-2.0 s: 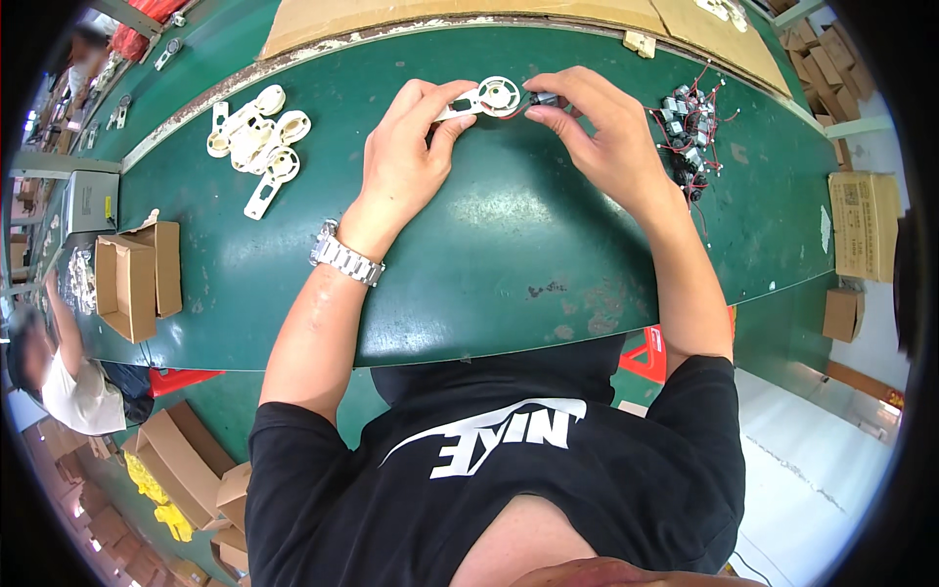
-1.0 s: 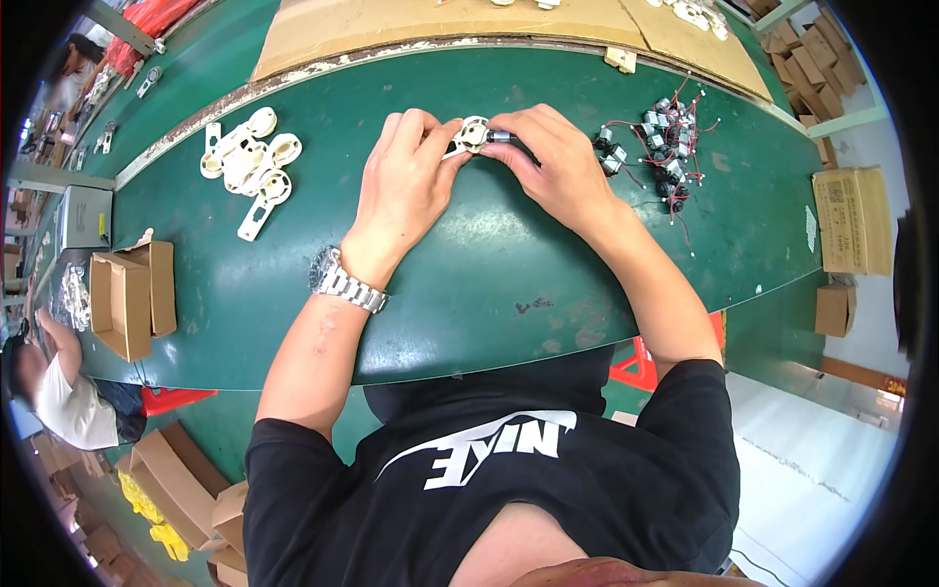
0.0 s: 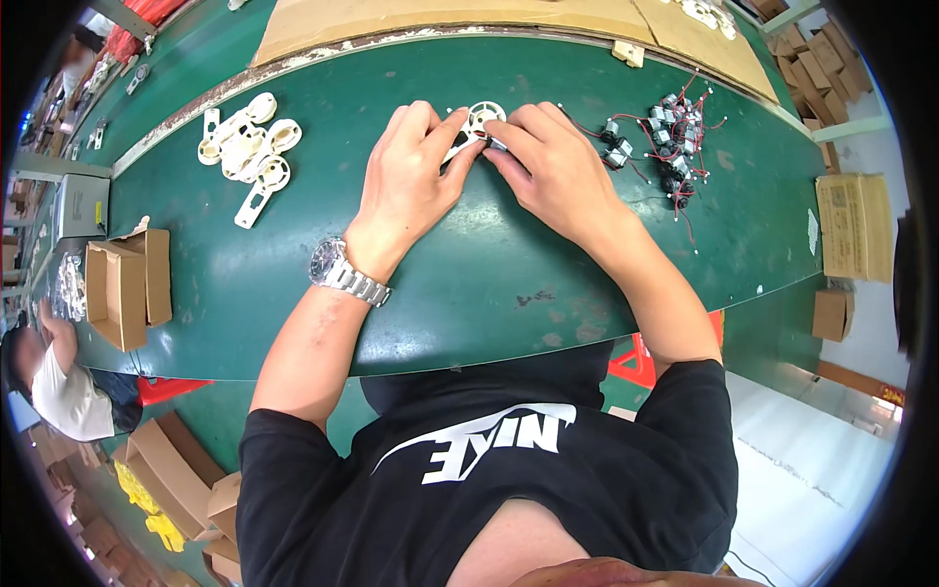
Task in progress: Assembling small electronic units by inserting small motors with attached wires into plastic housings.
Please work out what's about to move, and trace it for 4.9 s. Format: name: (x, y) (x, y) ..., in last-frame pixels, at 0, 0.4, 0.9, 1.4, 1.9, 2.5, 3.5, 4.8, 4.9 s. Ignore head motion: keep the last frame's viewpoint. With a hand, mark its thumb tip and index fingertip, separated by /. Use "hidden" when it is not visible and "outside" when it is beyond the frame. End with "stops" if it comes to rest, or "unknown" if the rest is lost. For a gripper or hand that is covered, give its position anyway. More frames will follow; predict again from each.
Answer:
white plastic fan housing: (264, 189) (264, 189) (264, 189) (264, 189) (264, 189) (264, 189) (264, 189) (275, 171) (283, 153)
left hand: (473, 148)/(469, 112) (481, 159)/(483, 124) (485, 160)/(484, 125) (480, 156)/(479, 122) (424, 98)/(468, 107) (449, 125)/(465, 131) (434, 140)/(449, 130) (278, 187)/(256, 180) (283, 168)/(266, 166)
right hand: (499, 156)/(496, 129) (511, 146)/(502, 124) (514, 147)/(506, 128) (498, 141)/(493, 109) (514, 131)/(491, 120) (510, 138)/(492, 125) (502, 140)/(483, 129) (587, 39)/(587, 24) (609, 89)/(601, 84)

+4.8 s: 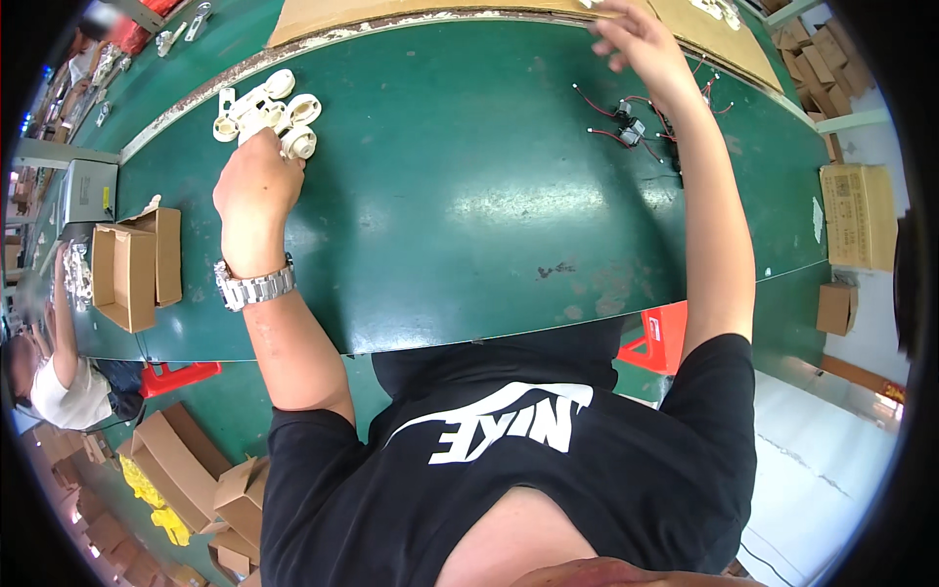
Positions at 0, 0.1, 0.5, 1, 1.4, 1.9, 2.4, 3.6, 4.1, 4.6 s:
white plastic fan housing: (296, 144) (305, 125) (450, 108) (467, 118) (466, 106) (477, 120) (483, 113) (470, 96) (464, 59) (461, 54)
small wired motor: hidden hidden (634, 131) (658, 106) (704, 57) hidden hidden hidden hidden hidden
small wired motor: hidden hidden (630, 108) (630, 108) (630, 108) (630, 108) (630, 108) (630, 108) (630, 100) (569, 46)
left hand: (297, 161)/(275, 154) (304, 142)/(286, 140) (439, 118)/(424, 91) (455, 134)/(448, 113) (447, 127)/(444, 102) (472, 141)/(459, 107) (470, 133)/(456, 107) (459, 118)/(444, 97) (454, 77)/(444, 67) (453, 78)/(446, 52)
right hand: (604, 25)/(603, 11) (626, 72)/(617, 68) (633, 145)/(629, 118) (668, 97)/(650, 100) (722, 56)/(695, 51) unknown

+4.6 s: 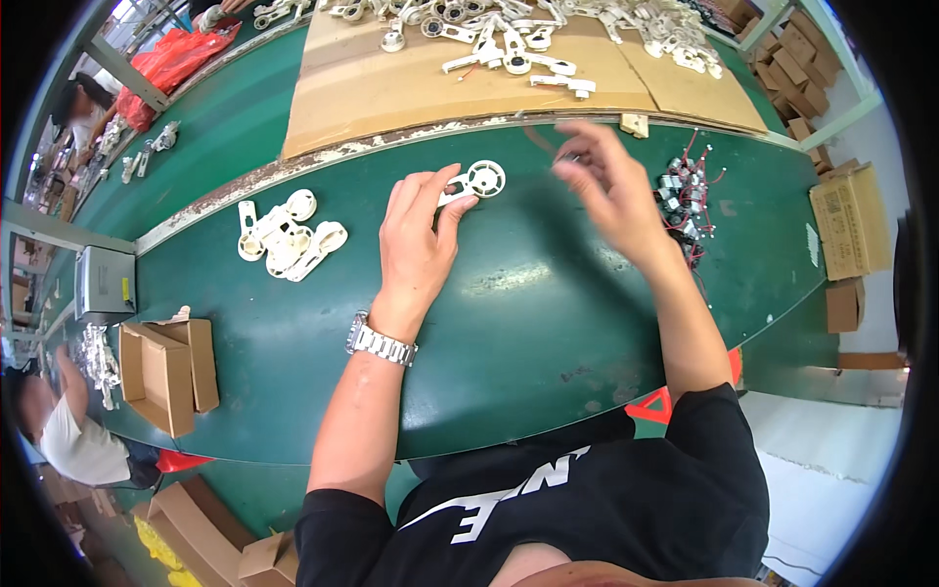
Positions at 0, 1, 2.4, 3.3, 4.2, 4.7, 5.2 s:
white plastic fan housing: (474, 183) (486, 200) (512, 218) (524, 224) (520, 224) (519, 221) (528, 223)
small wired motor: (572, 160) (552, 206) (533, 215) (539, 222) (533, 222) (534, 220) (541, 222)
left hand: (466, 199)/(457, 174) (478, 214)/(476, 187) (511, 238)/(507, 208) (513, 240)/(510, 212) stops
right hand: (569, 165)/(562, 142) (548, 210)/(541, 203) (541, 232)/(536, 211) (536, 227)/(520, 208) (526, 215)/(512, 212) (526, 215)/(514, 216) (527, 229)/(515, 220)

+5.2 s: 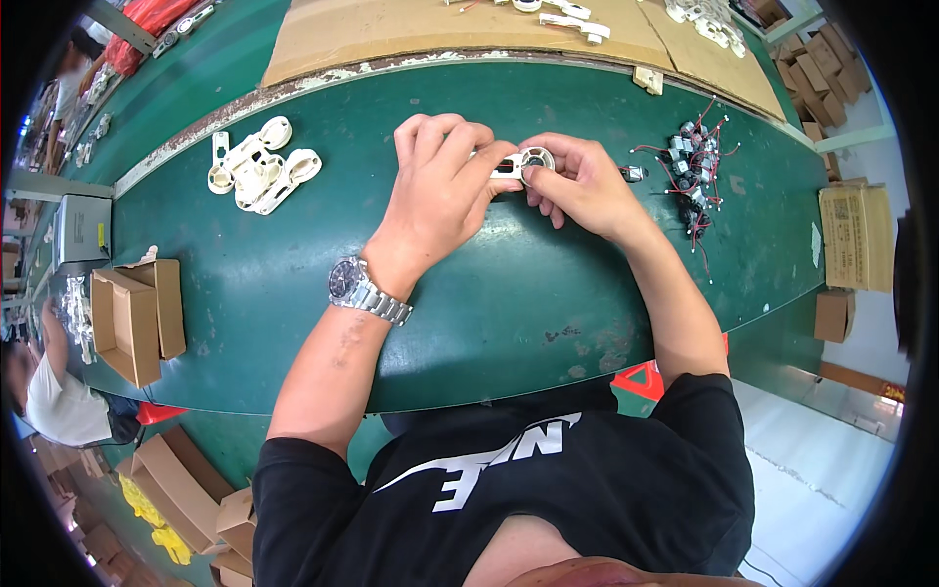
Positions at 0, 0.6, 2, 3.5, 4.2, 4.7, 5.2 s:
white plastic fan housing: (522, 164) (497, 52) hidden hidden hidden hidden hidden
white plastic fan housing: (291, 178) (291, 178) (464, 137) (499, 162) (515, 182) (511, 171) hidden
small wired motor: (634, 173) (634, 173) (532, 152) (519, 165) (526, 178) (524, 168) hidden
left hand: (505, 180)/(506, 151) (389, 134)/(364, 104) (464, 162)/(469, 118) (492, 181)/(504, 144) (505, 199)/(520, 169) (506, 199)/(507, 153) (296, 190)/(270, 168)
right hand: (521, 171)/(508, 162) (519, 49)/(527, 69) (527, 167)/(529, 142) (529, 178)/(523, 155) (519, 182)/(503, 156) (521, 162)/(499, 156) (573, 20)/(562, 11)

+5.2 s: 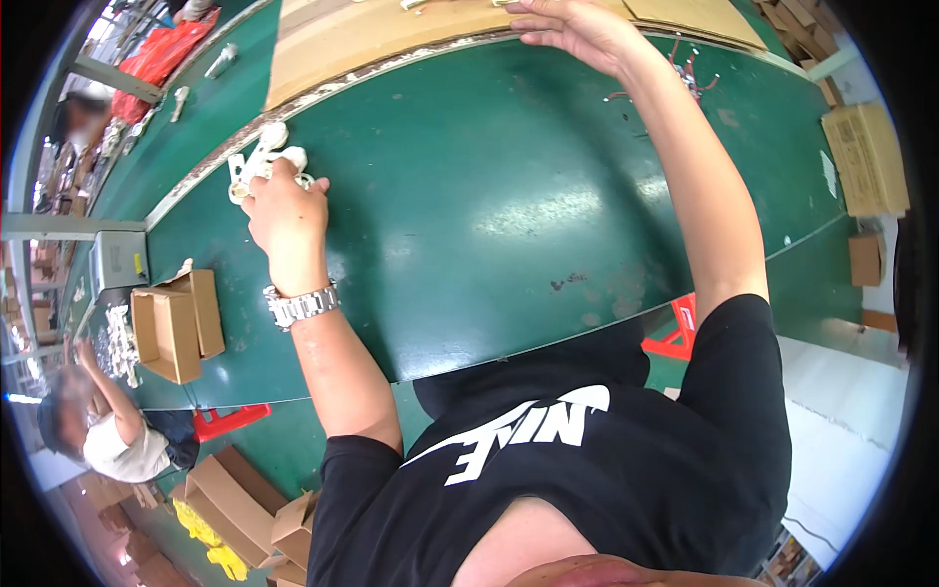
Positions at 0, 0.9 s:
white plastic fan housing: (304, 181) (437, 116)
left hand: (317, 185)/(291, 169) (455, 138)/(453, 104)
right hand: outside (670, 64)/(673, 58)

